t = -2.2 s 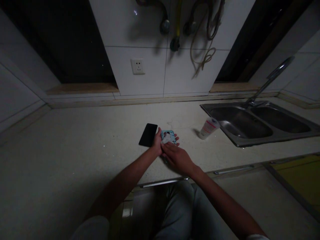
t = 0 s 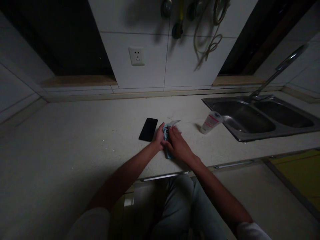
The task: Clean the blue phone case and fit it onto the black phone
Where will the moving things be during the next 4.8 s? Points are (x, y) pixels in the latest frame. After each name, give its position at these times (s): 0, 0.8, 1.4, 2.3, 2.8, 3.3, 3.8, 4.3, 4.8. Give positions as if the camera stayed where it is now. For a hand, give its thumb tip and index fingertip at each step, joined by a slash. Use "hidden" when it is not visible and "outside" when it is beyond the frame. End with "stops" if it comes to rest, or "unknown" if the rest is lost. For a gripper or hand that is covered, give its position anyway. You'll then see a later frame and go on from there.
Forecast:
blue cartoon phone case: (171, 138) (173, 139) (173, 140) (173, 136) (171, 139) (170, 137) (179, 133) (182, 138) (170, 151)
white cleaning wipe: (173, 124) (172, 150) (176, 136) (166, 156) (177, 157) (172, 155) (184, 155) (189, 131) (179, 128)
right hand: (163, 141)/(167, 127) (177, 166)/(169, 158) (175, 138)/(172, 133) (167, 158)/(163, 156) (177, 155)/(173, 155) (172, 152)/(168, 151) (186, 145)/(187, 145) (187, 126)/(186, 124) (178, 127)/(176, 126)

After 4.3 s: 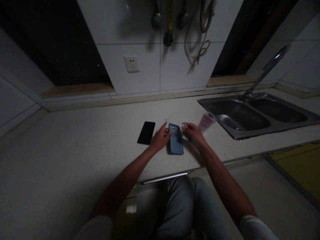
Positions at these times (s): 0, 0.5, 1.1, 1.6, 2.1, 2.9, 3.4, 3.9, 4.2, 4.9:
blue cartoon phone case: (175, 139) (164, 153) stops
black phone with white back: (146, 133) (144, 131) (150, 133) (159, 131) (168, 136) (165, 131) (167, 133) (166, 135) (168, 133) (167, 137)
white cleaning wipe: (185, 132) (176, 130) (177, 130) (173, 131) (183, 128) (171, 131) (173, 142) (166, 124) (171, 143) (165, 119)
left hand: (172, 133)/(167, 123) (161, 132)/(157, 124) (157, 133)/(148, 127) (162, 125)/(163, 126) (157, 124)/(173, 127) (155, 124)/(170, 127) (158, 125)/(172, 127) (159, 125)/(170, 124) (159, 125)/(172, 126) (160, 124)/(170, 125)
right hand: (182, 128)/(182, 125) (174, 129)/(173, 128) (175, 128)/(173, 130) (173, 129)/(171, 131) (182, 119)/(183, 119) (160, 146)/(155, 135) (172, 158)/(162, 151) (164, 140)/(163, 125) (165, 167)/(162, 147) (158, 133)/(160, 121)

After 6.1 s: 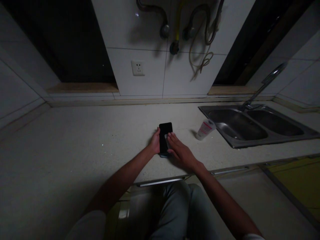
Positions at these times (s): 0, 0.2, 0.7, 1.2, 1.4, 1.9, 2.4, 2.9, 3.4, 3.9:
black phone with white back: (166, 138) (165, 137) (164, 137) (161, 136) (160, 136) (165, 138) (169, 140) (169, 141) (168, 139) (170, 144)
white cleaning wipe: (167, 139) (167, 134) (169, 137) hidden hidden hidden (181, 129) (167, 130) (177, 143) (168, 128)
left hand: (159, 128)/(171, 131) (159, 127)/(170, 130) (159, 127)/(171, 130) (157, 126)/(162, 132) (158, 127)/(163, 131) (158, 126)/(173, 130) (164, 129)/(175, 131) (157, 127)/(173, 129) (160, 127)/(173, 128) (162, 127)/(176, 129)
right hand: (168, 151)/(167, 137) (166, 144)/(168, 128) (166, 146)/(171, 130) (161, 157)/(165, 141) (161, 157)/(163, 143) (165, 154)/(164, 142) (185, 124)/(182, 128) (162, 142)/(158, 133) (182, 144)/(175, 144) (169, 130)/(166, 125)

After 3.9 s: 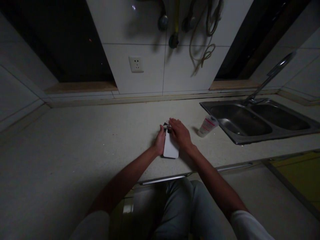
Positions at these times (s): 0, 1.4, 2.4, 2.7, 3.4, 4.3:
black phone with white back: (171, 142) (168, 135) (163, 134) (163, 134) (165, 136) (170, 143)
white cleaning wipe: (169, 125) (166, 145) (161, 142) (168, 143) (167, 144) (173, 122)
left hand: (163, 125)/(177, 126) (159, 126)/(171, 126) (156, 124)/(166, 125) (156, 123)/(165, 125) (158, 124)/(167, 128) (167, 127)/(177, 134)
right hand: (170, 128)/(166, 122) (168, 155)/(163, 146) (167, 148)/(160, 143) (172, 149)/(167, 145) (170, 150)/(166, 148) (175, 122)/(172, 120)

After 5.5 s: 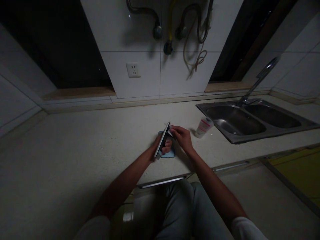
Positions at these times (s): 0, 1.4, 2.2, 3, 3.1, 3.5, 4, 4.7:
blue cartoon phone case: (168, 151) (168, 151) (168, 151) (168, 151) (168, 151) (167, 137) stops
white cleaning wipe: (170, 131) (183, 125) (188, 133) stops
left hand: (168, 134)/(167, 143) (164, 130)/(164, 133) (158, 134)/(160, 136) (160, 137)/(158, 131) (160, 136)/(158, 131) (159, 132)/(156, 126) (162, 132)/(158, 126) (161, 127)/(160, 131)
right hand: (170, 129)/(169, 128) (185, 126)/(184, 124) (172, 136)/(171, 132) (173, 136)/(170, 133) (172, 137)/(169, 134) (170, 137)/(171, 130) (167, 141)/(169, 130) (169, 137)/(168, 132)

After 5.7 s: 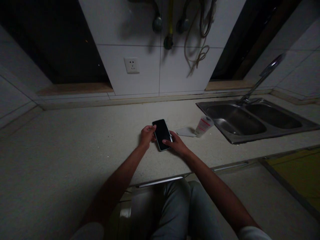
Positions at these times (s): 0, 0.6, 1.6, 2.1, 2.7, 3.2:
left hand: (157, 124)/(154, 129) (153, 127)/(153, 133) (144, 127)/(144, 130) (150, 130)/(150, 135) (156, 130)/(155, 136) (160, 127)/(165, 130)
right hand: (162, 142)/(164, 132) (165, 136)/(163, 139) (177, 133)/(176, 134) (175, 135)/(173, 135) (166, 133)/(166, 129) (167, 132)/(166, 128)

